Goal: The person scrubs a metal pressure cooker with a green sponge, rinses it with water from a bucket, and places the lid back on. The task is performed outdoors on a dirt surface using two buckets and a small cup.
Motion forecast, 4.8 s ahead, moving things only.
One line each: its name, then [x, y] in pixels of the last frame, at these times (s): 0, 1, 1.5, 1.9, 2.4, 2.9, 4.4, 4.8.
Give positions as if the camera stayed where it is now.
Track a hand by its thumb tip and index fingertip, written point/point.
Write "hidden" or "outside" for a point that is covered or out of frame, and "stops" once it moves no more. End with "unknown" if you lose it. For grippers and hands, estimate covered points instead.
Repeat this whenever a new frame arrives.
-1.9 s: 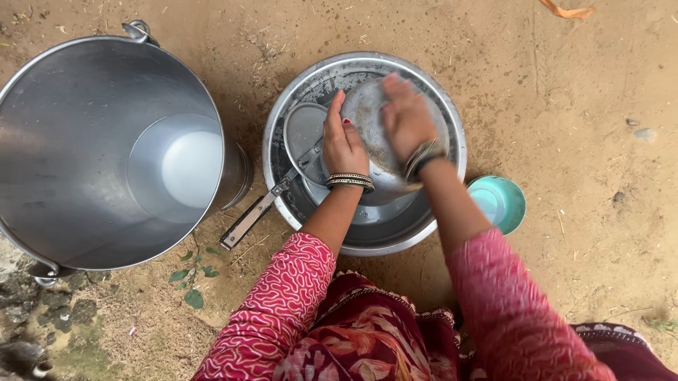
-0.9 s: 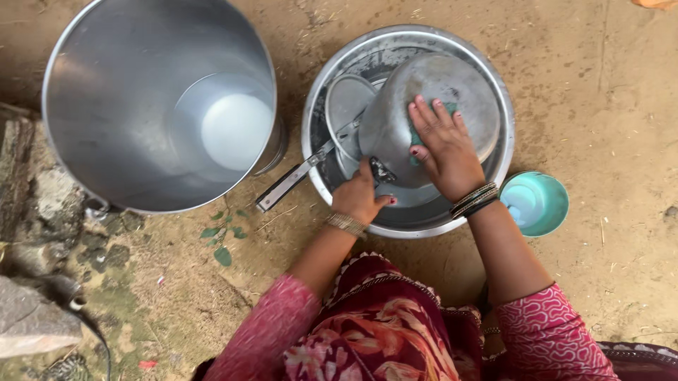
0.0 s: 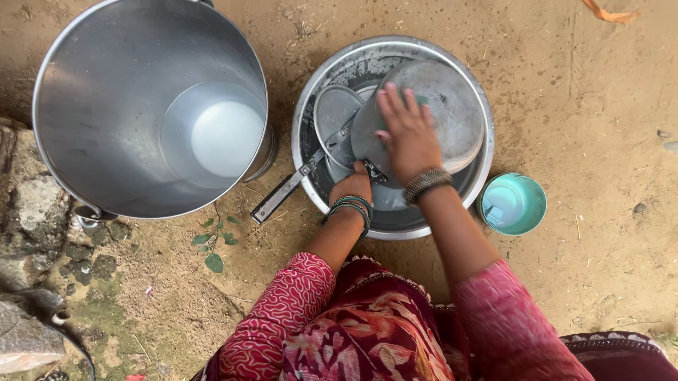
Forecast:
metal pressure cooker pot: [421, 123] [419, 121] [410, 117] [388, 117] [408, 110] stops
green scouring sponge: [413, 114] [403, 117] [433, 127] [421, 123] [445, 143] stops
left hand: [361, 184]/[355, 172] [370, 186]/[356, 172] [383, 182]/[360, 169] [222, 78]/[223, 82] [216, 112]/[206, 119] [364, 123]/[373, 130] [366, 163]/[398, 118] [390, 139]/[398, 106]
right hand: [382, 135]/[383, 93] [382, 143]/[388, 97] [417, 146]/[427, 105] [386, 115]/[387, 87] [376, 116]/[359, 109] [369, 109]/[348, 106] [342, 118]/[327, 107] [375, 125]/[374, 128]

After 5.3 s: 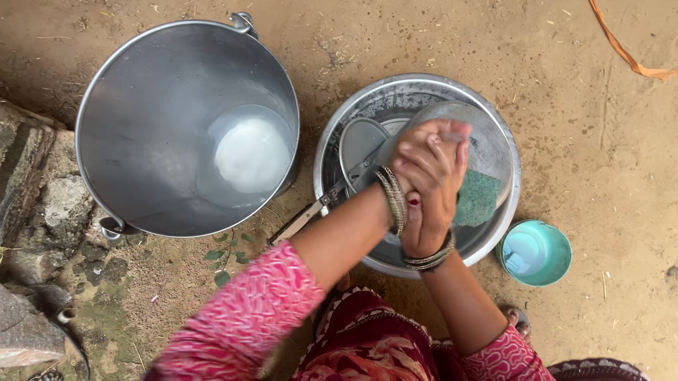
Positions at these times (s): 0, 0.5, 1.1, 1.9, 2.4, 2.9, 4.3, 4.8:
metal pressure cooker pot: [458, 157] [458, 157] [458, 157] [458, 157] [458, 157] [458, 157] [458, 157] [432, 155]
green scouring sponge: [477, 198] [477, 198] [477, 198] [477, 198] [477, 198] [460, 191] [521, 235] [521, 235]
left hand: [444, 135]/[461, 137] [442, 241]/[430, 216] [351, 98]/[368, 88] [299, 107]/[287, 127] [405, 134]/[415, 122] [239, 111]/[248, 117] [306, 214]/[290, 196] [327, 215]/[326, 214]
right hand: [424, 182]/[408, 165] [407, 166]/[393, 175] [461, 137]/[444, 127] [455, 137]/[441, 136] [444, 129]/[430, 130] [447, 202]/[459, 183] [413, 160]/[409, 161] [371, 199]/[371, 203]

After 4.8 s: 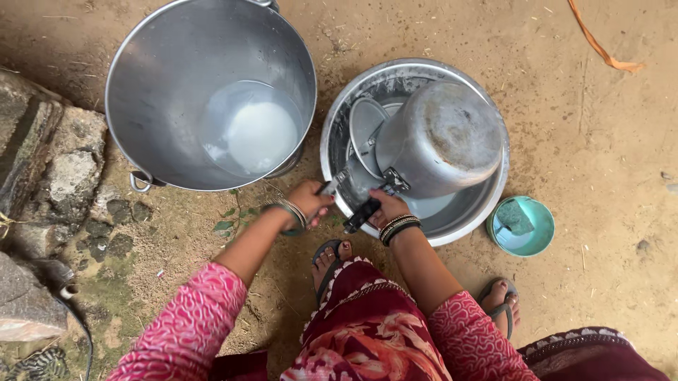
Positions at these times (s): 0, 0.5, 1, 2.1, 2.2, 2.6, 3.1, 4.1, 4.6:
metal pressure cooker pot: [440, 140] [444, 141] [449, 146] [424, 128] [424, 127] [427, 131] [425, 128] [423, 129] [433, 128]
pressure cooker lid with handle: [374, 138] [393, 119] [412, 125] [429, 97] [429, 104] [434, 116] [432, 109] [434, 105] [445, 110]
left hand: [334, 200]/[332, 200] [364, 206]/[352, 203] [367, 213]/[354, 190] [387, 219]/[388, 177] [394, 229]/[393, 186] [271, 76]/[283, 85] [263, 104]/[258, 117] [221, 128]/[216, 138] [406, 169]/[398, 190]
right hand: [375, 187]/[374, 191] [398, 176]/[393, 176] [405, 179]/[389, 178] [401, 171]/[382, 160] [406, 182]/[384, 169] [415, 200]/[398, 190] [413, 198]/[396, 192] [425, 196]/[405, 194] [421, 181]/[403, 181]

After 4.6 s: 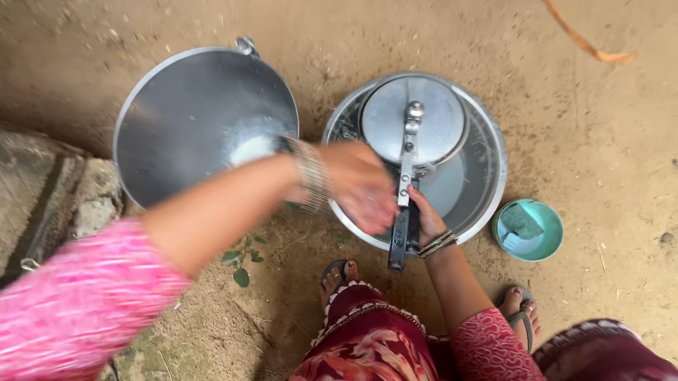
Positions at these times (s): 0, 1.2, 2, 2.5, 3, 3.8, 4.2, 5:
pressure cooker lid with handle: [413, 120] [412, 139] [419, 132] stops
left hand: [381, 183]/[378, 204] [253, 155]/[253, 170] [389, 82]/[393, 97] [413, 183]/[452, 129] [443, 117]/[439, 93] [401, 142]/[394, 109] [395, 162]/[387, 143] [389, 164]/[388, 155]
right hand: [412, 188]/[396, 189] [407, 225]/[430, 210] [432, 180]/[444, 171] [434, 137]/[427, 130] [428, 119]/[438, 123] [449, 135]/[447, 132] [563, 100]/[578, 96] [503, 160]/[494, 154]

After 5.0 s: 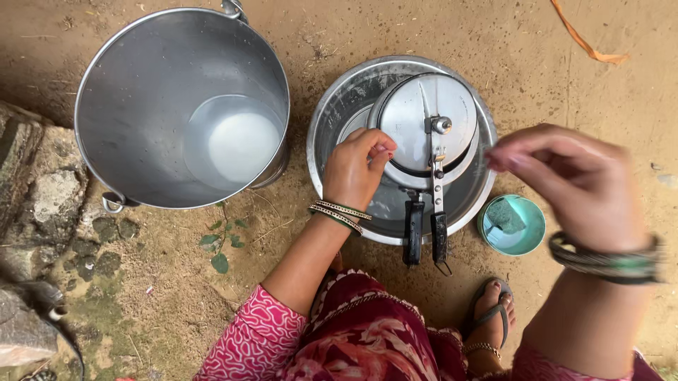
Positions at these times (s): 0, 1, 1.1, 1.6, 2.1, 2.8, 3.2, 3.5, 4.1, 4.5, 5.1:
pressure cooker lid with handle: [428, 123] [425, 116] [423, 116] [400, 120] [386, 120] [421, 121] [417, 121] [412, 124] [380, 115] [381, 85] [375, 45]
left hand: [390, 156]/[390, 146] [228, 81]/[236, 87] [252, 114]/[259, 122] [267, 109]/[266, 122] [360, 81]/[355, 62] [379, 103]/[405, 75] [383, 89]/[392, 85] [406, 71]/[371, 92] [225, 121]/[230, 140] [247, 140]/[241, 146] [405, 94]/[414, 105]
right hand: [511, 159]/[502, 153] [429, 189]/[442, 200] [432, 190]/[443, 200] [428, 189]/[438, 192] [419, 191]/[430, 191] [447, 193]/[463, 194] [447, 194]/[467, 194] [443, 195]/[462, 193] [423, 184]/[442, 184] [423, 169]/[443, 171] [412, 136]/[420, 143]

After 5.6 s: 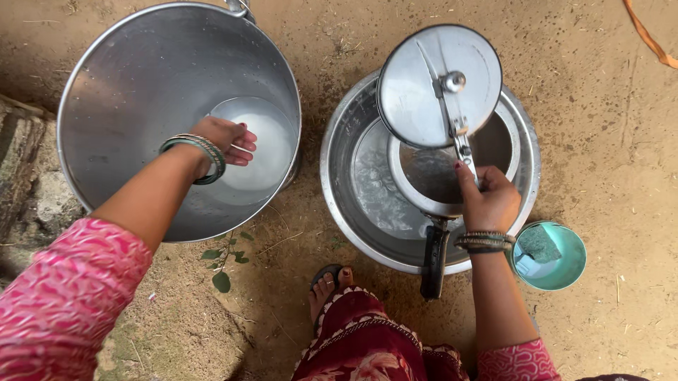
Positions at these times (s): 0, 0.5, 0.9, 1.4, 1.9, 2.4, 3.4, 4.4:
pressure cooker lid with handle: [440, 87] [438, 112] stops
left hand: [244, 123]/[252, 139] [274, 139]/[279, 153] [243, 124]/[248, 138] [469, 108]/[476, 108] [353, 124]/[366, 133] [251, 98]/[261, 114] [488, 138]/[495, 135] [422, 183]/[418, 170]
right hand: [459, 166]/[470, 181] [490, 163]/[484, 167] [539, 158]/[515, 163] [451, 119]/[435, 114] [508, 131]/[498, 128] [519, 142]/[509, 134] [457, 122]/[447, 114] [437, 188]/[427, 183]

